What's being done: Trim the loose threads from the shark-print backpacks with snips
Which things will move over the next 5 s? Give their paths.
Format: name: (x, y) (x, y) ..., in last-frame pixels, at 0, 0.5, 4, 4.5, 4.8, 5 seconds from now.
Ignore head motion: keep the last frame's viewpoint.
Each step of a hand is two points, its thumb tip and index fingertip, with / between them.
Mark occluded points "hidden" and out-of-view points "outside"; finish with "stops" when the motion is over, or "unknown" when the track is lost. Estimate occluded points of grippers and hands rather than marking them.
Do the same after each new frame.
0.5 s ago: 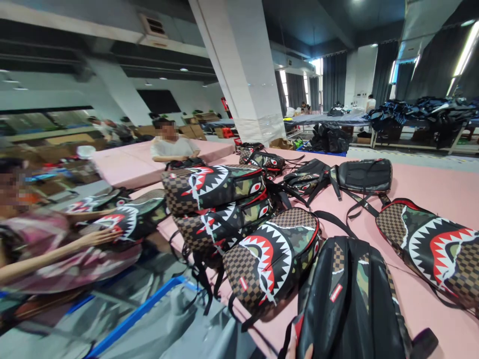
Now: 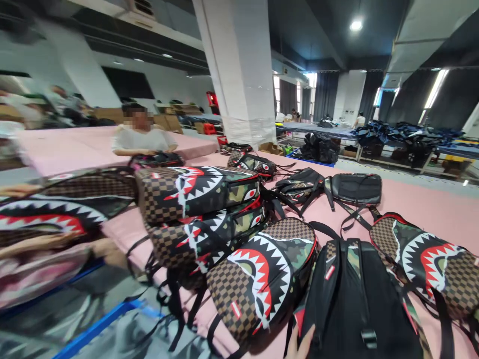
checkered camo shark-print backpack: hidden (310, 280) (284, 261) (340, 248) (354, 266) (369, 280)
red-handled thread snips: hidden (362, 306) (352, 247) (406, 229) (427, 311) (460, 347)

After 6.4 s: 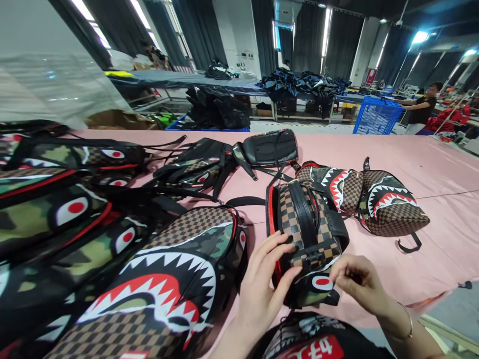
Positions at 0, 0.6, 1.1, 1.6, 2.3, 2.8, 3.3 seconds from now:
checkered camo shark-print backpack: (305, 239) (302, 239) (302, 239) (302, 239) (302, 237) (299, 245) (294, 241)
red-handled thread snips: hidden (342, 243) (333, 253) (332, 248) (339, 244) (325, 227) (342, 210)
left hand: (291, 268)/(294, 251) (292, 252)/(294, 256) (289, 252)/(293, 255) (286, 254)/(292, 259) (277, 259)/(263, 243) (261, 264)/(258, 253) (229, 269)/(230, 258)
right hand: (334, 278)/(331, 280) (342, 248)/(333, 236) (328, 258)/(323, 250) (324, 254)/(322, 251) (335, 255)/(331, 246) (326, 237)/(317, 223) (329, 214)/(338, 218)

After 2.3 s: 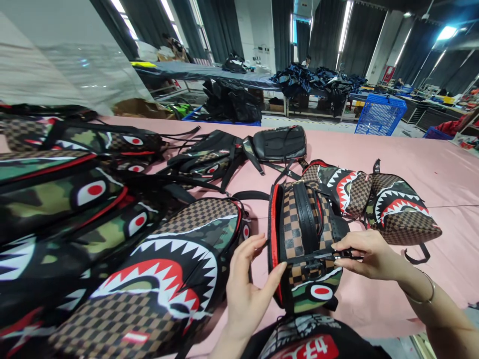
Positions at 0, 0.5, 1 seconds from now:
red-handled thread snips: (344, 254) (331, 234) (349, 217)
left hand: (278, 262)/(265, 244) (261, 266)/(259, 253) (229, 267)/(231, 254)
right hand: (339, 265)/(335, 255) (331, 245)/(322, 229) (336, 220)/(344, 225)

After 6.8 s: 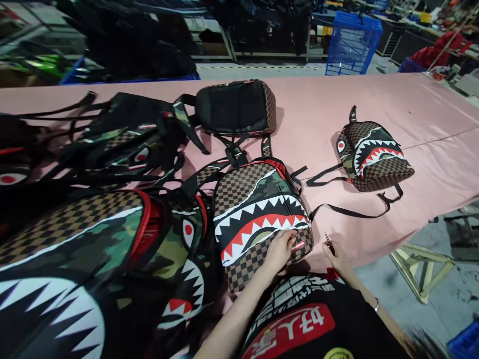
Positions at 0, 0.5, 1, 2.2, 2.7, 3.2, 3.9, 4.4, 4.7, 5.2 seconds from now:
red-handled thread snips: (329, 243) (317, 259) (313, 254) (300, 259) (298, 261) (307, 252) (318, 242) (313, 242) (308, 245) (304, 247)
left hand: (292, 239)/(298, 235) (305, 239)/(306, 242) (305, 240)/(306, 242) (283, 248)/(284, 254) (286, 249)/(287, 254) (284, 250)/(286, 256) (293, 272)/(298, 265) (291, 268)/(294, 268) stops
right hand: (324, 245)/(323, 247) (314, 263)/(314, 263) (309, 255)/(312, 254) (304, 257)/(302, 271) (301, 257)/(299, 272) unknown

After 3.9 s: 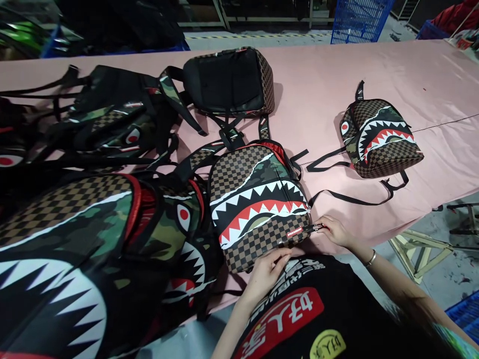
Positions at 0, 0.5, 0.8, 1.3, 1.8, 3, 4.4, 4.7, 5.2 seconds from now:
red-handled thread snips: (315, 228) (310, 229) (305, 231) (301, 234) (305, 231) (325, 227) (333, 227) (333, 229) (329, 227)
left hand: (288, 258)/(294, 252) (286, 254)/(290, 253) (285, 254)/(288, 252) (284, 254)/(288, 253) (284, 253)/(289, 251) (273, 244)/(273, 243) (292, 263)/(295, 254) (293, 263)/(298, 259) (293, 263)/(298, 259)
right hand: (320, 229)/(315, 227) (316, 226)/(310, 225) (312, 228)/(306, 227) (305, 232)/(301, 231) (307, 227)/(302, 228) (314, 223)/(313, 223) (315, 226)/(315, 222) (318, 224)/(321, 223) (313, 226)/(316, 223)

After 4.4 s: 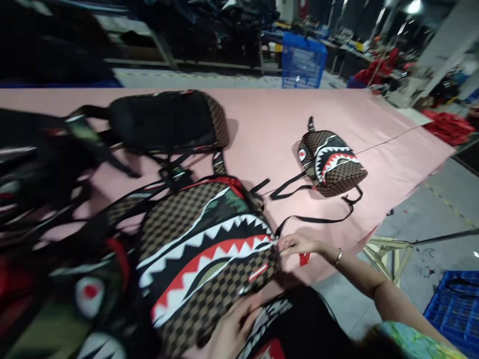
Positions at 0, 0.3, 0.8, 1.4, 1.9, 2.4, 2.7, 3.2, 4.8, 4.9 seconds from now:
checkered camo shark-print backpack: (206, 259) (208, 259) (212, 255) (214, 255) (212, 256) (211, 254) (209, 255) (207, 258) (203, 246) (203, 253)
red-handled thread snips: (301, 255) (301, 258) (297, 257) (295, 257) (292, 257) (282, 264) (281, 269) (279, 272) (236, 185) (234, 186)
left hand: (259, 316)/(263, 302) (260, 315)/(266, 307) (261, 314)/(267, 307) (262, 314)/(267, 308) (261, 313)/(267, 307) (260, 312)/(267, 307) (258, 311)/(267, 307) (250, 307)/(258, 304) (176, 246)/(168, 238) (174, 262)/(169, 256)
right hand: (282, 260)/(283, 255) (285, 257)/(289, 254) (280, 261)/(284, 256) (279, 259)/(283, 255) (275, 262)/(278, 258) (263, 270)/(268, 265) (261, 273)/(267, 268) (260, 272)/(267, 267) (222, 187)/(227, 192) (224, 188)/(229, 194)

